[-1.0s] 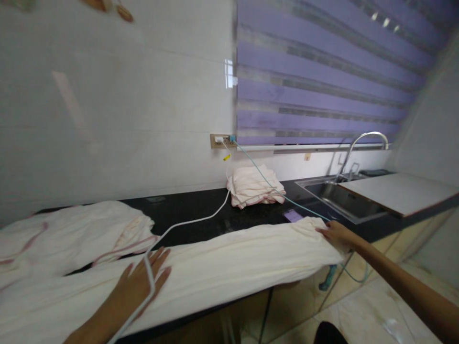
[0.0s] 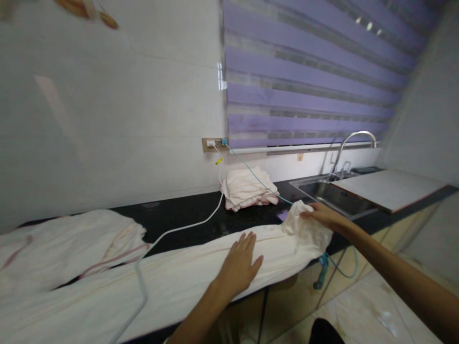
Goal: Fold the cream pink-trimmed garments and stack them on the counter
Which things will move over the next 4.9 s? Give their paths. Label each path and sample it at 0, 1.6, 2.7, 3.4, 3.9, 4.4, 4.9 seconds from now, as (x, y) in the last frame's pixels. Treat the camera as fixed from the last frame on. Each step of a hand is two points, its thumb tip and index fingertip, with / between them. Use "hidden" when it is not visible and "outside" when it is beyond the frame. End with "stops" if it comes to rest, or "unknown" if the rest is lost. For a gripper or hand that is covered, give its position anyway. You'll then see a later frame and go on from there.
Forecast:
cream pink-trimmed garment: (185, 282) (177, 283) (154, 295) (143, 304) (145, 299) (152, 291) (150, 295)
left hand: (261, 259)/(256, 238) (253, 267)/(255, 245) (232, 263)/(233, 246) (234, 244)/(239, 238) (244, 251)/(242, 237) (249, 237)/(245, 239) (252, 242)/(243, 230)
right hand: (301, 217)/(299, 217) (240, 234)/(242, 232) (253, 239)/(250, 233) (252, 241)/(251, 228) (250, 265)/(245, 247) (254, 292)/(245, 270) (274, 245)/(274, 242)

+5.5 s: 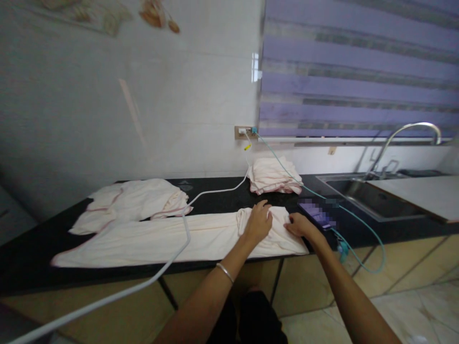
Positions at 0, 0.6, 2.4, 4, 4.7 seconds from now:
cream pink-trimmed garment: (194, 238) (194, 240) (217, 236) (210, 233) (219, 235)
left hand: (269, 214)/(272, 207) (241, 227)/(235, 215) (250, 210)/(262, 209) (235, 239)/(234, 252) (224, 240)/(223, 229)
right hand: (287, 226)/(288, 224) (288, 222)/(289, 222) (249, 180)/(251, 180) (243, 223)/(237, 213) (243, 230)/(241, 216)

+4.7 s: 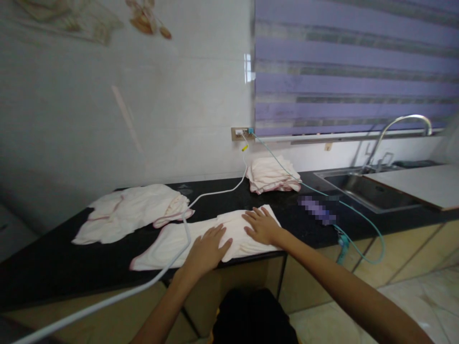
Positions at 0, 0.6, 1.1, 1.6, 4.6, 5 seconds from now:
cream pink-trimmed garment: (222, 235) (230, 233) (230, 233) (230, 232) (236, 226) (252, 227)
left hand: (228, 240)/(225, 230) (232, 228)/(226, 215) (218, 225)/(219, 218) (215, 231)/(215, 220) unknown
right hand: (246, 230)/(243, 216) (236, 233)/(235, 218) (238, 231)/(238, 217) (222, 244)/(221, 228) (243, 233)/(234, 222) (260, 195)/(252, 204)

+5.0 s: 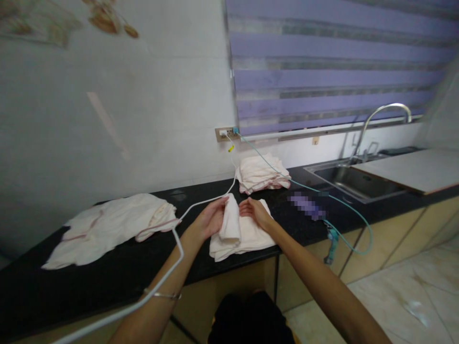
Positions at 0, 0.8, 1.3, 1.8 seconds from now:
cream pink-trimmed garment: (240, 231) (244, 229) (249, 225) (248, 227)
left hand: (231, 199)/(235, 201) (245, 235)/(247, 230) (252, 242)/(252, 224) unknown
right hand: (247, 197)/(240, 207) (253, 206)/(253, 194) (228, 224)/(223, 215) (231, 234)/(230, 223)

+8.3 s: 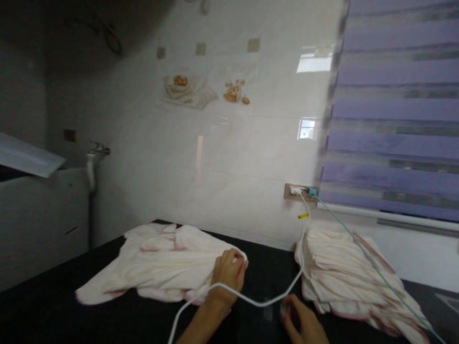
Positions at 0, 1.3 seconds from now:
right hand: (281, 314)/(279, 310) (306, 292)/(296, 292)

